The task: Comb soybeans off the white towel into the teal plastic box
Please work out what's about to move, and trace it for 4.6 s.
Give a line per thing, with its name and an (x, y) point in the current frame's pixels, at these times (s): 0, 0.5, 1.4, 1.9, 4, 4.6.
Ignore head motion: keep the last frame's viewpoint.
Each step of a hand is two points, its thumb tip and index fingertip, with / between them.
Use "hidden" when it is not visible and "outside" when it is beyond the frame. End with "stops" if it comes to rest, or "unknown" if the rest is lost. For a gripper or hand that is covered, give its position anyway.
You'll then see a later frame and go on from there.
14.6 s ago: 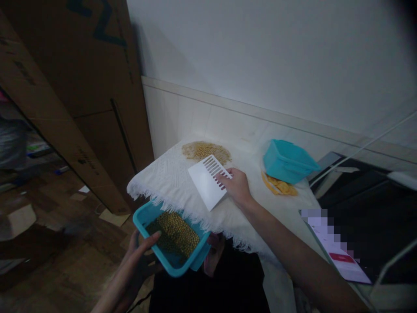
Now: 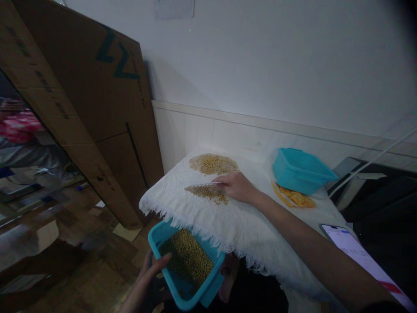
white plastic comb: (205, 186) (264, 210) (249, 210) (250, 213) (239, 217) (272, 211)
right hand: (220, 184)/(211, 184) (276, 209)/(269, 202) (261, 209)/(253, 204) (262, 210)/(256, 206) (251, 213)/(244, 207) (281, 202)/(280, 199)

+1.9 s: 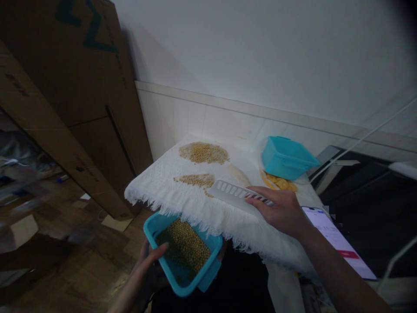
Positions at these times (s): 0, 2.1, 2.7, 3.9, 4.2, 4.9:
white plastic comb: (237, 198) (226, 203) (258, 196) (239, 196) (236, 196) (236, 199)
right hand: (248, 195)/(243, 192) (237, 198)/(232, 193) (266, 187)/(266, 184) (248, 192)/(244, 186) (245, 191)/(241, 185) (245, 195)/(239, 189)

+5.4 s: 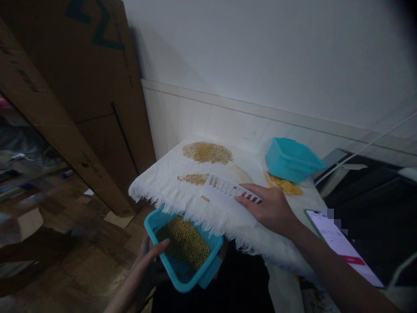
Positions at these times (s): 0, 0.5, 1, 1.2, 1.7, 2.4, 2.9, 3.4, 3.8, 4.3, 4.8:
white plastic comb: (231, 200) (240, 190) (235, 194) (234, 194) (236, 196) (232, 198) (229, 197) (232, 189) (224, 187) (221, 191) (211, 203)
teal plastic box with soybeans: (184, 245) (184, 246) (184, 246) (183, 245) (184, 245) (182, 243) (182, 243) (182, 244) (182, 243) (182, 244) (176, 240)
small cluster of soybeans: (205, 198) (206, 189) (207, 191) (206, 193) (206, 195) (204, 198) (204, 193) (204, 187) (201, 189) (199, 192) (193, 203)
left hand: (172, 237)/(160, 226) (173, 238)/(158, 225) (172, 239)/(157, 225) (173, 239)/(159, 225) (173, 238)/(158, 225) (170, 235)/(158, 225) (169, 235)/(159, 225) (169, 236)/(158, 225) (168, 235)/(159, 225) (169, 238)/(156, 226) (164, 231)/(155, 224)
right hand: (239, 196)/(232, 191) (250, 186)/(244, 180) (243, 190)/(238, 184) (244, 191)/(238, 184) (246, 192)/(241, 185) (240, 195)/(234, 188) (240, 195)/(233, 189) (239, 186)/(235, 180) (233, 186)/(227, 179) (230, 187)/(224, 181) (222, 203)/(213, 199)

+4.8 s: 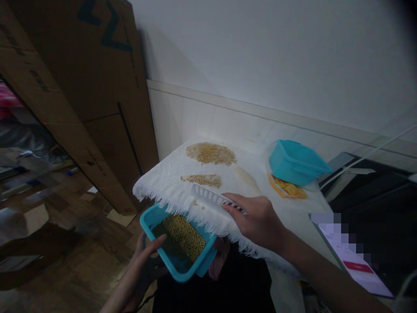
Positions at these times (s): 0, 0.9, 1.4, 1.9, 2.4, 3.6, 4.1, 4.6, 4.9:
white plastic comb: (215, 204) (221, 187) (219, 190) (209, 194) (198, 199) (185, 177) (170, 205) (249, 180) (248, 181)
teal plastic box with soybeans: (179, 240) (179, 241) (178, 241) (172, 236) (169, 235) (160, 230) (162, 232) (184, 250) (190, 256)
small cluster of soybeans: (197, 203) (192, 180) (190, 181) (187, 188) hidden (177, 185) hidden hidden hidden
left hand: (168, 231)/(158, 224) (170, 238)/(156, 224) (168, 232)/(159, 224) (163, 230)/(150, 222) (159, 229)/(147, 221) (150, 224)/(138, 219) (152, 227)/(139, 221) (175, 239)/(160, 229) (180, 244)/(167, 230)
right hand: (227, 204)/(217, 200) (230, 186)/(223, 179) (228, 189)/(220, 181) (221, 191)/(213, 185) (211, 194)/(203, 187) (193, 178)/(188, 172) (195, 207)/(184, 201) (258, 177)/(257, 170) (257, 178)/(255, 171)

